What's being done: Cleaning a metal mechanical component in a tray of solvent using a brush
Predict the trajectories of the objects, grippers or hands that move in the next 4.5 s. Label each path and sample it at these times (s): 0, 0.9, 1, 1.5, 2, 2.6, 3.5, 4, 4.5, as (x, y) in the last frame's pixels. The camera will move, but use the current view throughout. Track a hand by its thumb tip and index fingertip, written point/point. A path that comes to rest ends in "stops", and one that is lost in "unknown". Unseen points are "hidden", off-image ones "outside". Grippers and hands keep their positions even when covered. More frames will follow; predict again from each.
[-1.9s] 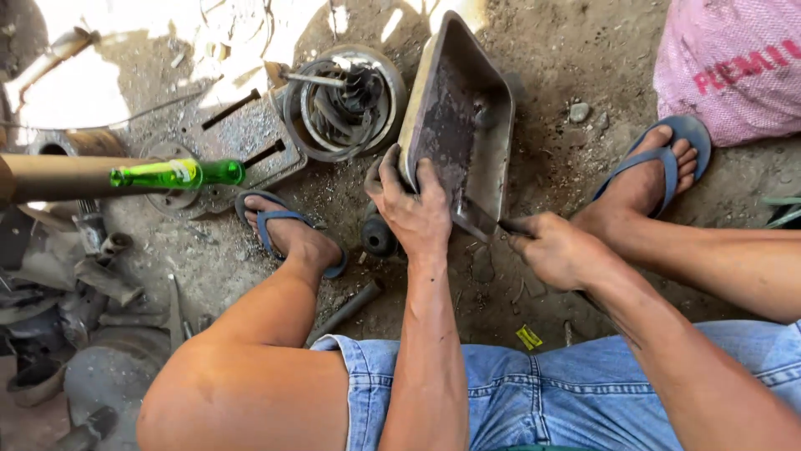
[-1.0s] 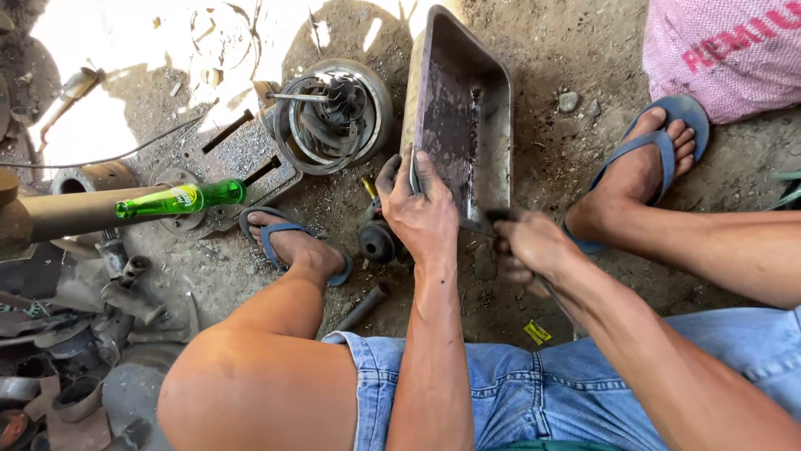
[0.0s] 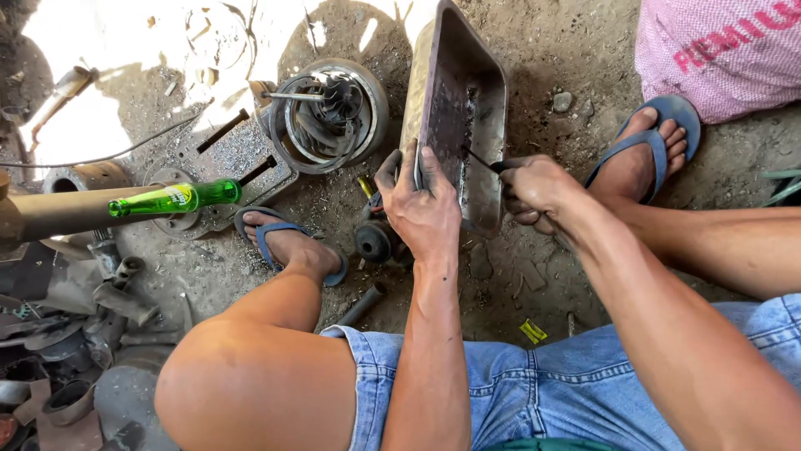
rectangular metal tray: (456, 119) (451, 119) (452, 118) (456, 116) (456, 116) (454, 106) (466, 105) (467, 100) (527, 35)
long flat metal scraper bar: (532, 200) (527, 205) (522, 179) (527, 181) (521, 176) (528, 184) (561, 162) (567, 196) (651, 71)
left hand: (423, 149)/(411, 142) (423, 144)/(411, 137) (423, 148)/(410, 139) (419, 149)/(410, 143) (425, 148)/(414, 139) (439, 142)/(425, 127) (438, 133)/(430, 114) (427, 131)/(410, 105) (506, 120)/(555, 81)
right hand: (507, 179)/(506, 171) (504, 180)/(500, 172) (504, 158)/(498, 157) (514, 164)/(511, 175) (499, 156)/(497, 160) (504, 173)/(503, 161) (542, 174)/(544, 166) (528, 198)/(529, 199) (641, 81)/(647, 63)

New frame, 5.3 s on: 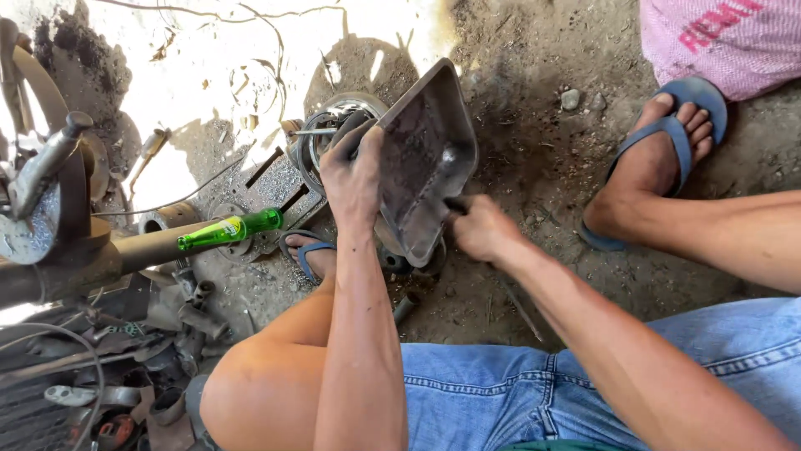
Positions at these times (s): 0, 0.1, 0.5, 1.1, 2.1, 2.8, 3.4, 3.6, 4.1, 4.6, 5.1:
long flat metal scraper bar: (496, 269) (474, 272) (471, 287) (480, 276) (482, 278) (473, 261) (460, 260) (465, 274) (464, 296) (479, 315) (470, 312)
left hand: (378, 130)/(381, 120) (379, 142)/(380, 130) (349, 143)/(361, 147) (348, 145)/(362, 157) (350, 148)/(359, 154) (353, 151)/(360, 154) (348, 156)/(356, 159) (343, 155)/(352, 158) (339, 158)/(347, 163) stops
right hand: (441, 223)/(444, 222) (414, 237)/(422, 239) (427, 233)/(425, 235) (428, 227)/(435, 224) (422, 240)/(425, 234) (426, 217)/(429, 212) (411, 245)/(406, 247) (416, 243)/(412, 239) (408, 256)/(402, 254) (410, 260)/(408, 260) (410, 260)/(403, 261)

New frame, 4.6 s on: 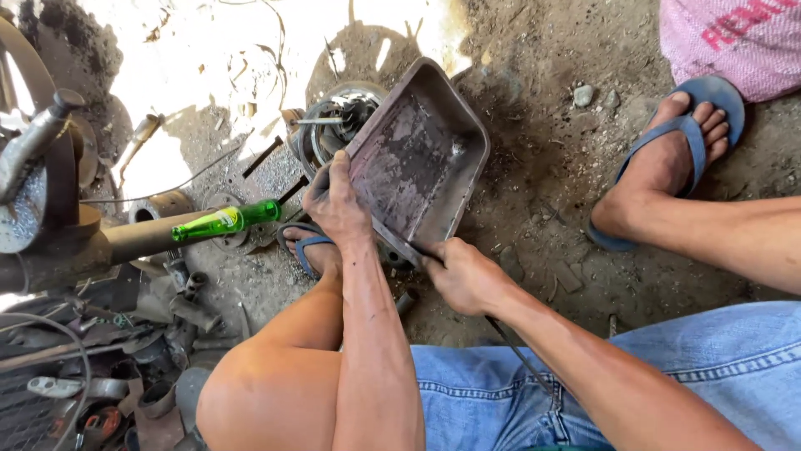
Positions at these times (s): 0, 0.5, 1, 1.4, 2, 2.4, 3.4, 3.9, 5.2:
long flat metal scraper bar: (487, 317) (477, 314) (470, 313) (462, 303) (458, 310) (460, 263) (455, 255) (450, 250) (458, 243)
right hand: (417, 259)/(413, 259) (416, 260)/(408, 260) (411, 254)/(405, 257) (408, 253)/(407, 258) (405, 253)/(396, 250) (414, 229)/(412, 233) (412, 222)/(405, 217) (407, 219)/(406, 222) (416, 207)/(414, 203)

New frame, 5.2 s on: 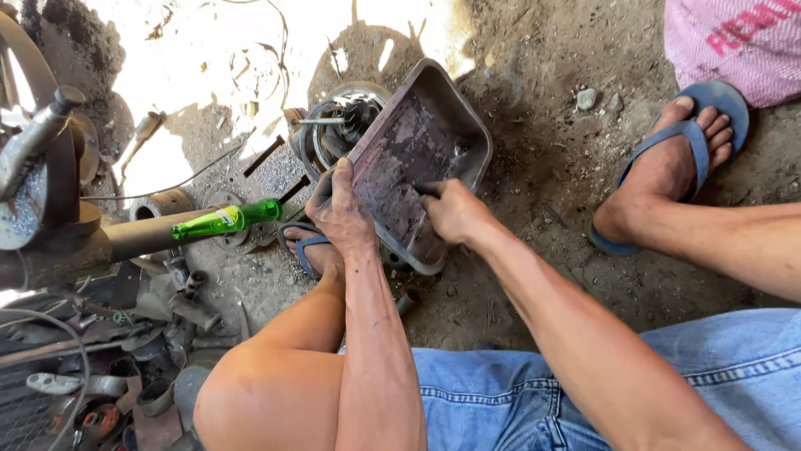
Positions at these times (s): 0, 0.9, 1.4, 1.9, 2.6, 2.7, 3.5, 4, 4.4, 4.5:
long flat metal scraper bar: (461, 244) (463, 267) (467, 261) (465, 274) (474, 273) (470, 284) (488, 315) (481, 321) (477, 321) (469, 326)
right hand: (418, 208)/(416, 204) (411, 220)/(404, 217) (413, 217)/(408, 214) (421, 205)/(416, 202) (421, 232)/(418, 232) (417, 235)/(411, 230) (417, 255)/(404, 254) (423, 264)/(418, 263) (430, 267)/(421, 262) (422, 282)/(421, 273)

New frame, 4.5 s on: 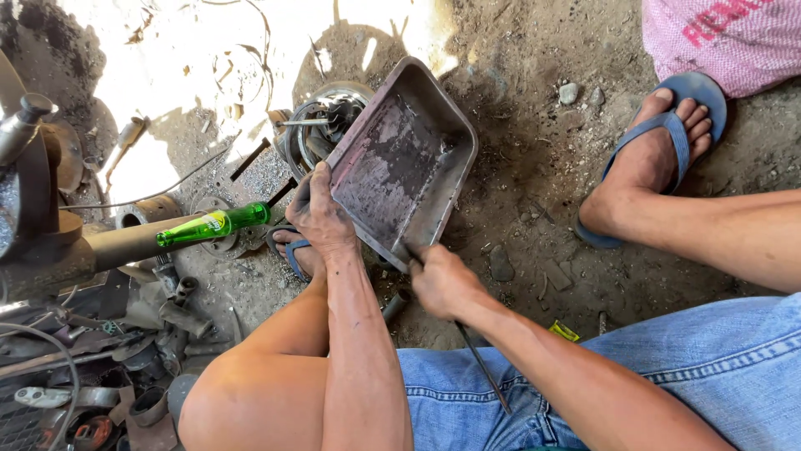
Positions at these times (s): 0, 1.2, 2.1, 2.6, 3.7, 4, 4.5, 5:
long flat metal scraper bar: (457, 323) (460, 320) (455, 305) (457, 305) (476, 311) (472, 315) (470, 325) (455, 308)
right hand: (409, 281)/(409, 272) (409, 262)/(404, 262) (410, 264)/(405, 261) (407, 258)/(405, 256) (413, 265)/(408, 265) (422, 284)/(417, 291) (413, 274)/(409, 276) (398, 256)/(393, 249)

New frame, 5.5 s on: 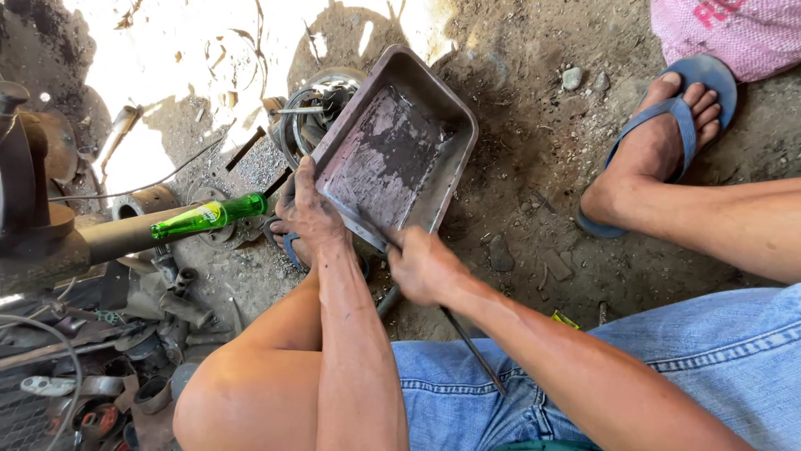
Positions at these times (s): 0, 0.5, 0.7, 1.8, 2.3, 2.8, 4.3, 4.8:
long flat metal scraper bar: (441, 306) (445, 301) (448, 288) (444, 293) (438, 294) (433, 287) (452, 279) (454, 253)
left hand: (311, 173)/(318, 165) (313, 166)/(318, 164) (309, 169)/(315, 162) (318, 165)/(324, 165) (307, 157)/(316, 160) (311, 167)/(316, 161) (319, 154)/(329, 159) (316, 157)/(327, 163)
right hand: (386, 261)/(386, 269) (389, 252)/(384, 255) (391, 237)/(384, 234) (384, 239)/(374, 231) (378, 239)/(369, 234) (368, 230)/(359, 225) (408, 233)/(408, 236) (412, 216)/(409, 215)

